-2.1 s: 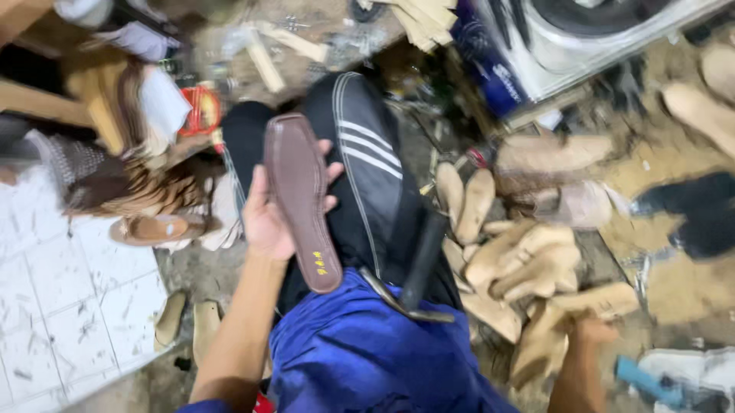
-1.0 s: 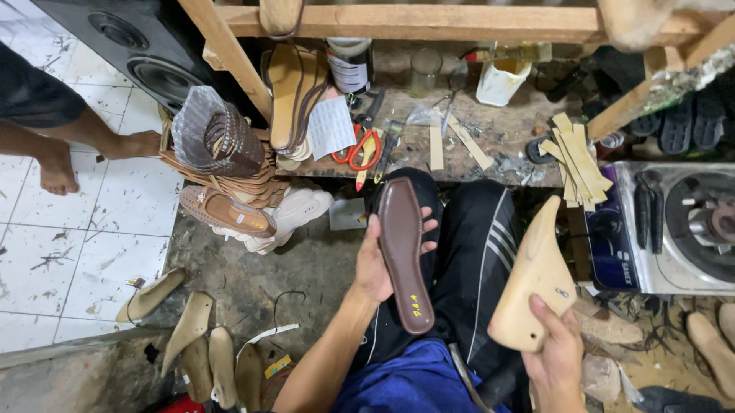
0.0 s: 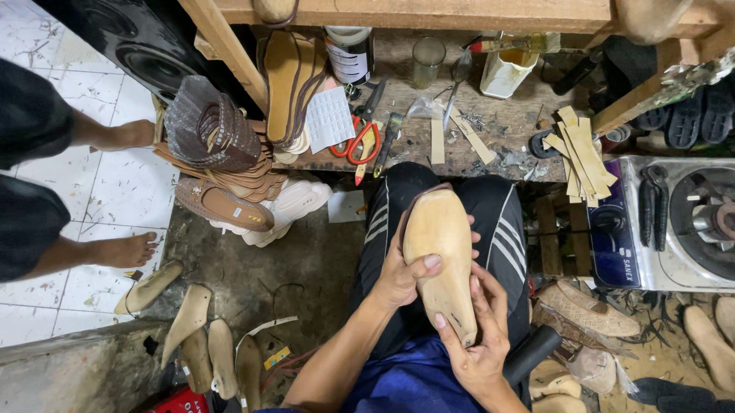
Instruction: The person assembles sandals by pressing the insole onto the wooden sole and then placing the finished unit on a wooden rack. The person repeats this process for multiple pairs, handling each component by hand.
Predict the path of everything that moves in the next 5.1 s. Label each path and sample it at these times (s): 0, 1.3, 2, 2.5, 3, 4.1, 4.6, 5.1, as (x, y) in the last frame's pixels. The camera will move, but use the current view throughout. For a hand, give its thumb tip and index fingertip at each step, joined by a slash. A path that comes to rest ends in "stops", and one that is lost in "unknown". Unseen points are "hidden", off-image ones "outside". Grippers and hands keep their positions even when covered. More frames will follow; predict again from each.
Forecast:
brown insole with tan underside: (407, 235) hidden (411, 210) (454, 198) (457, 203) (460, 201) (461, 197) (485, 191)
light wooden shoe last: (442, 262) (417, 199) (447, 227) (484, 212) (489, 210) (451, 219) hidden hidden
left hand: (439, 259)/(442, 197) (387, 156)/(424, 145) (399, 178)/(459, 164) (502, 220)/(491, 148) (495, 228)/(516, 183) (418, 225)/(411, 185) (421, 220)/(414, 180) (427, 218)/(417, 177)
right hand: (440, 315)/(469, 275) (452, 284)/(457, 248) (464, 319)/(456, 262) (491, 283)/(487, 239) (513, 251)/(498, 217) (488, 130)/(490, 123) (512, 110)/(510, 108) (426, 211)/(418, 200)

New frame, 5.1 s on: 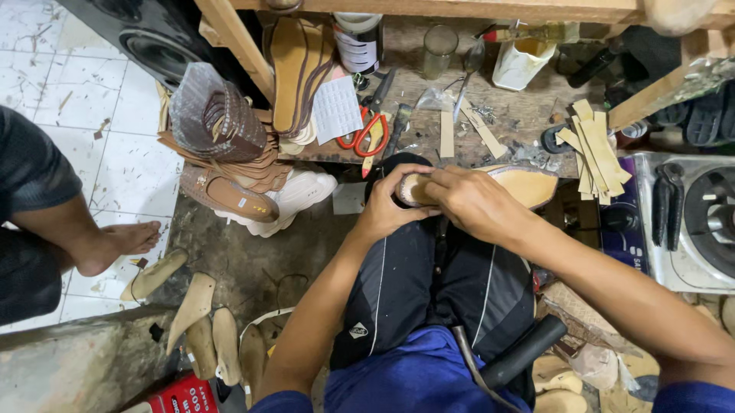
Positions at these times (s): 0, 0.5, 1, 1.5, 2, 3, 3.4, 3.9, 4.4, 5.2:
brown insole with tan underside: (496, 186) (504, 189) (504, 191) (495, 192) (477, 191) (484, 191) (466, 190) (467, 188) (482, 188) hidden
light wooden shoe last: hidden hidden hidden hidden hidden hidden hidden hidden (467, 199) (475, 251)
black-handled cobbler's hammer: (517, 356) (517, 356) (517, 356) (517, 356) (502, 374) (477, 199) (494, 195) (488, 195) (515, 368) (568, 382)
left hand: (436, 212)/(426, 170) (435, 216)/(425, 174) (435, 219)/(426, 177) (436, 217)/(425, 177) (436, 214)/(429, 172) (434, 213)/(425, 174) (432, 211)/(426, 171) (435, 211)/(423, 171) (474, 204)/(517, 189) (487, 264)/(492, 183)
right hand: (436, 206)/(428, 194) (429, 183)/(431, 175) (435, 181)/(434, 173) (427, 190)/(424, 176) (537, 373)/(508, 334) (463, 217)/(474, 217) (469, 209)/(474, 211) (466, 204)/(474, 211) (522, 330)/(537, 338) (452, 312)/(506, 279)

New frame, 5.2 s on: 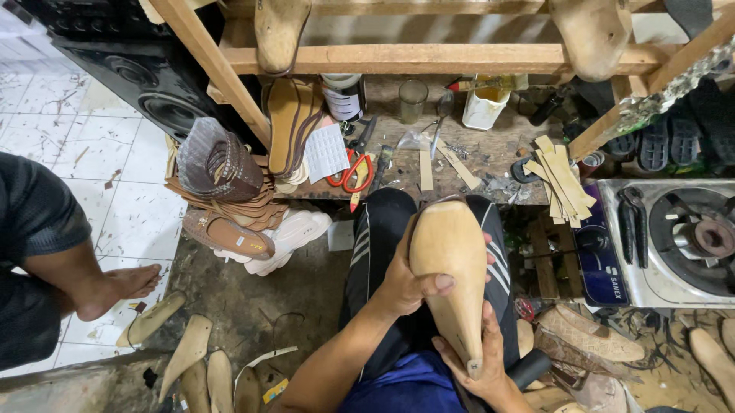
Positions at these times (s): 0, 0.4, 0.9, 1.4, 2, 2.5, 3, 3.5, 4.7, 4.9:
light wooden shoe last: (451, 275) (417, 223) (409, 220) (432, 227) (454, 32) (384, 6) (381, 12) stops
darker wooden shoe last with insole: (279, 32) (279, 32) (279, 32) (279, 32) (279, 32) (279, 32) (279, 32) (279, 32) outside (260, 0)
left hand: (451, 281)/(457, 211) (394, 182)/(431, 176) (394, 194)/(409, 165) (408, 202)/(411, 163) (377, 230)/(377, 213) (376, 231)/(380, 212) (374, 237)/(380, 215) (361, 215)/(366, 198) (288, 19)/outside (260, 4)/(273, 1)
right hand: (440, 341)/(488, 304) (437, 327)/(494, 247) (443, 314)/(451, 253) (457, 322)/(446, 266) (489, 86)/(475, 78) outside/(391, 0) (390, 13)/(428, 18) (458, 219)/(451, 206) (443, 220)/(445, 200) (447, 220)/(449, 200)

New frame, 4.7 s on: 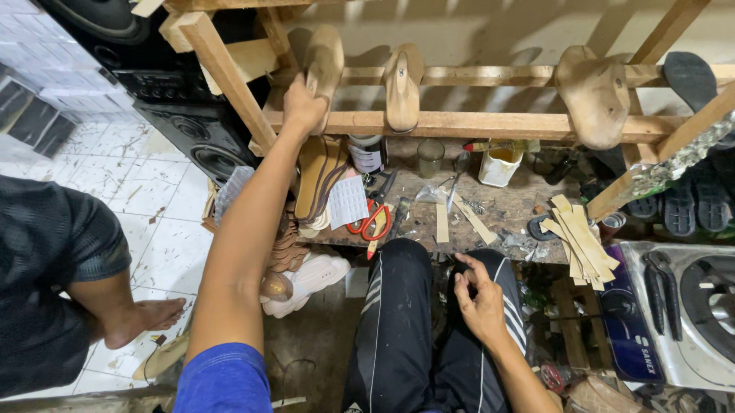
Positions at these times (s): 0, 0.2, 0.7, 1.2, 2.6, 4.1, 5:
light wooden shoe last: (403, 88) (403, 88) (403, 88) (404, 88) (338, 96) stops
darker wooden shoe last with insole: (322, 71) (300, 79) (302, 87) (295, 98) stops
left hand: (324, 91)/(309, 71) (301, 80)/(312, 77) (305, 83)/(307, 83) (410, 56)/(409, 67) (427, 296)/(421, 261) (307, 194)/(284, 181) (382, 229)/(371, 217)
right hand: (458, 276)/(460, 256) (462, 276)/(464, 256) (459, 276)/(459, 258) (460, 277)/(460, 259) (477, 265)/(478, 248) (452, 285)/(449, 275) (454, 286)/(449, 277)

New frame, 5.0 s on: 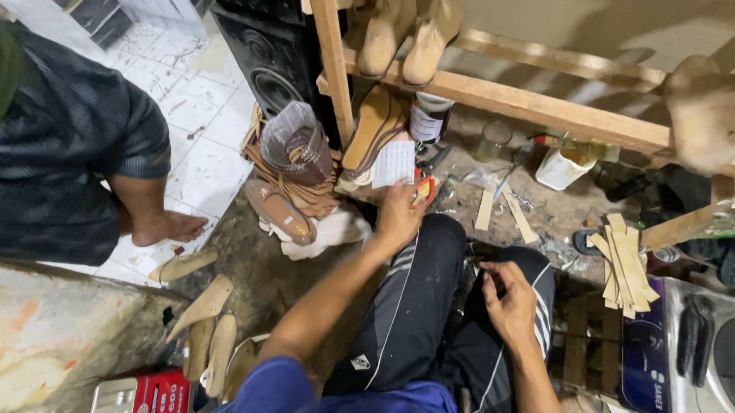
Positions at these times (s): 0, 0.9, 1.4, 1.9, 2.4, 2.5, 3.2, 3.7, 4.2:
brown insole with tan underside: (366, 128) (457, 213) (500, 234) (474, 253) (466, 256) (469, 254) (469, 239) (393, 183) (371, 120)
left hand: (424, 202)/(416, 187) (434, 251)/(439, 219) (461, 273)/(469, 237) (447, 222)/(473, 176) (433, 204)/(465, 177) (435, 207)/(463, 177) (470, 251)/(476, 236) (397, 222)/(385, 203) (373, 152)/(367, 127)
right hand: (488, 276)/(485, 266) (490, 284)/(518, 249) (484, 298)/(528, 267) (478, 324)/(486, 294) (469, 332)/(480, 307) (472, 332)/(487, 306) (476, 309)/(483, 286) (505, 303)/(511, 287) (499, 304)/(503, 288)

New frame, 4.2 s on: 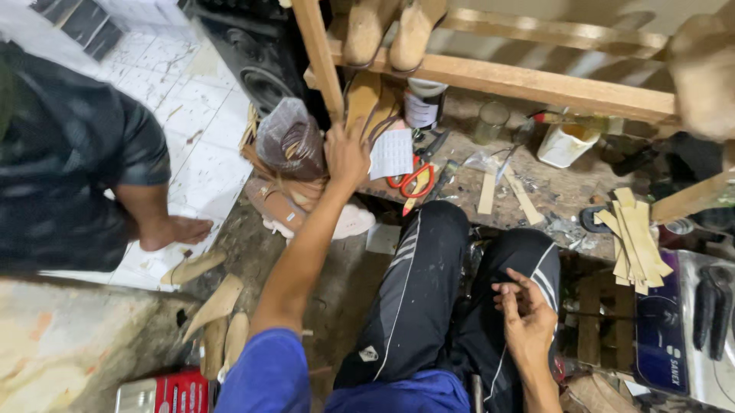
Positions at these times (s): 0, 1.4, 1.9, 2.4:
light wooden shoe last: (416, 32) (416, 32) (424, 18) (421, 13)
left hand: (369, 142)/(361, 117) (374, 143)/(376, 123) (430, 33)/(411, 9) (430, 37)/(416, 18)

